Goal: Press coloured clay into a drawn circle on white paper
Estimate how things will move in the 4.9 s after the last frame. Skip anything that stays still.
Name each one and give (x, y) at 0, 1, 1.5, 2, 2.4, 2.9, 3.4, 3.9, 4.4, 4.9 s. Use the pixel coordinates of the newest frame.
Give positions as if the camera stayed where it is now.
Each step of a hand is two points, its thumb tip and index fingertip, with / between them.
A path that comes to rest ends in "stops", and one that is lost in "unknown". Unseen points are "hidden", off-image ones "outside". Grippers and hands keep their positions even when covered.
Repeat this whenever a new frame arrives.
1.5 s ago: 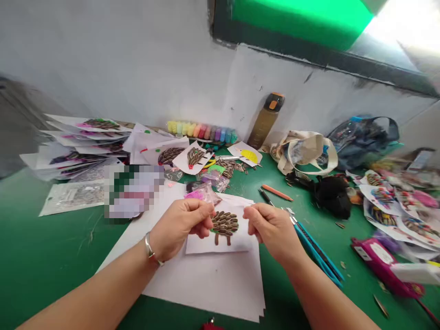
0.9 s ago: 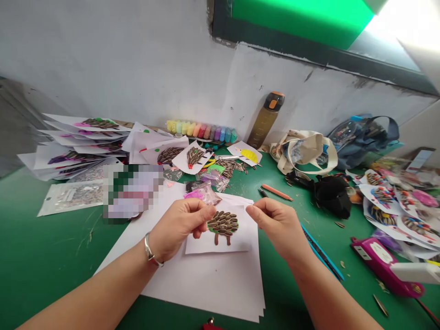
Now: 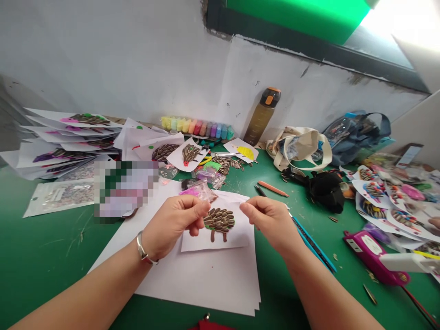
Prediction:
small pink clay ball: hidden (234, 212) (232, 215) (230, 219) (232, 221) (228, 223) (231, 220) (230, 219) (227, 223) (228, 224)
left hand: (212, 202)/(205, 219) (214, 207)/(210, 218) (214, 207)/(212, 215) (214, 208)/(213, 215) (214, 208)/(213, 215) (214, 208)/(213, 214) (213, 207)/(210, 219) stops
right hand: (242, 205)/(245, 216) (239, 211)/(232, 212) (235, 214)/(231, 221) (235, 221)/(232, 226) (234, 222)/(233, 229) (233, 224)/(233, 227) (235, 218)/(233, 223) (234, 220)/(229, 224) (233, 223)/(227, 231) (235, 225)/(229, 230)

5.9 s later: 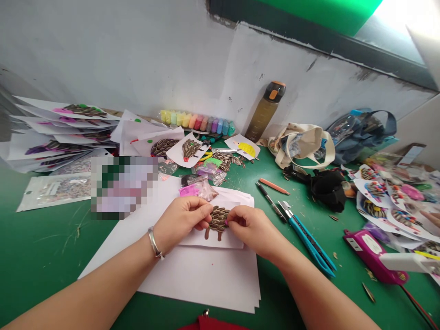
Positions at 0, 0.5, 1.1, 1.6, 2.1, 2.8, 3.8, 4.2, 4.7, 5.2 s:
left hand: (217, 207)/(213, 216) (216, 207)/(213, 217) (216, 207)/(212, 216) (215, 206)/(212, 216) (216, 207)/(212, 217) (219, 207)/(212, 225) (207, 196)/(206, 212) (208, 200)/(201, 218) (205, 201)/(196, 219) (202, 206)/(198, 214)
right hand: (234, 223)/(229, 228) (233, 221)/(230, 228) (234, 221)/(230, 226) (231, 221)/(229, 228) (232, 224)/(227, 226) (240, 209)/(236, 214) (230, 212)/(224, 212) (227, 216)/(222, 220) (227, 214)/(222, 218) (225, 217)/(220, 224)

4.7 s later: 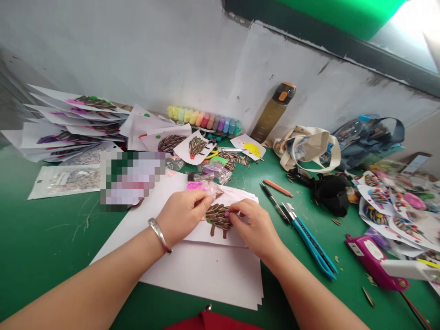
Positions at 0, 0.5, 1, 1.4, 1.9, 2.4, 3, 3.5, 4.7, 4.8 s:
left hand: (212, 198)/(203, 215) (209, 203)/(205, 211) (209, 203)/(205, 214) (209, 203)/(206, 212) (210, 204)/(208, 210) stops

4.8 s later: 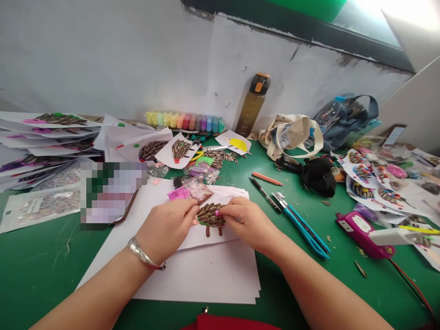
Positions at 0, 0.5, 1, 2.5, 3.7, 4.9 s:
plastic bag of pink clay: (181, 193) (181, 193) (181, 193) (181, 193) (203, 213) (209, 222)
left hand: (195, 208)/(196, 214) (201, 210)/(206, 199) (210, 221)/(213, 215) (186, 198)/(187, 180) (207, 208)/(207, 209) (214, 212)/(210, 225)
right hand: (226, 214)/(217, 218) (230, 215)/(226, 220) (231, 212)/(227, 219) (239, 202)/(234, 211) (234, 204)/(233, 217) (218, 226)/(212, 224)

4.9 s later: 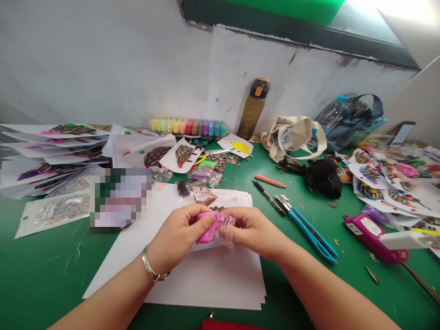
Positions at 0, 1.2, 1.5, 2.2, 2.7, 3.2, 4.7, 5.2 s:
plastic bag of pink clay: (212, 225) (217, 233) (217, 233) (209, 225) (181, 192) (180, 188) stops
small pink clay ball: hidden hidden (222, 220) (245, 198) (241, 197) (238, 199) stops
left hand: (218, 215)/(214, 228) (222, 223)/(220, 237) (222, 223)/(220, 236) (215, 209)/(209, 229) (182, 183)/(180, 182) (184, 188)/(177, 173) (202, 206)/(207, 197) (201, 206)/(207, 198)
right hand: (221, 229)/(215, 227) (227, 228)/(222, 233) (223, 225)/(219, 230) (242, 201)/(237, 189) (238, 198)/(236, 197) (237, 198)/(233, 199) (237, 196)/(233, 200) (236, 197)/(233, 205)

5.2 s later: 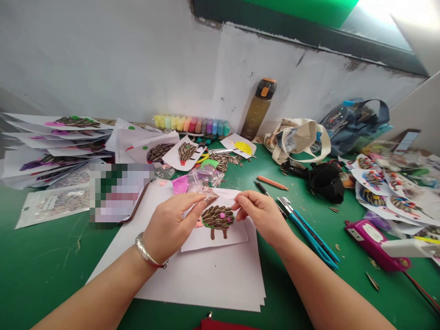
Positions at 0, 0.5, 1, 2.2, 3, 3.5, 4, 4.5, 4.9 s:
small pink clay ball: (238, 198) (239, 200) (240, 197) (219, 203) (215, 209) stops
left hand: (204, 204)/(210, 197) (204, 207)/(212, 199) (205, 206)/(212, 199) (209, 220)/(214, 215) (208, 220)/(212, 222) (208, 220)/(212, 221) (203, 213)/(210, 213) (197, 206)/(202, 202) (193, 202)/(197, 206)
right hand: (239, 197)/(235, 205) (238, 198)/(233, 197) (241, 197)/(237, 195) (225, 202)/(217, 205) (222, 212)/(211, 215) (224, 212)/(211, 211) (229, 212)/(213, 213) (232, 194)/(222, 193) (216, 173)/(206, 171)

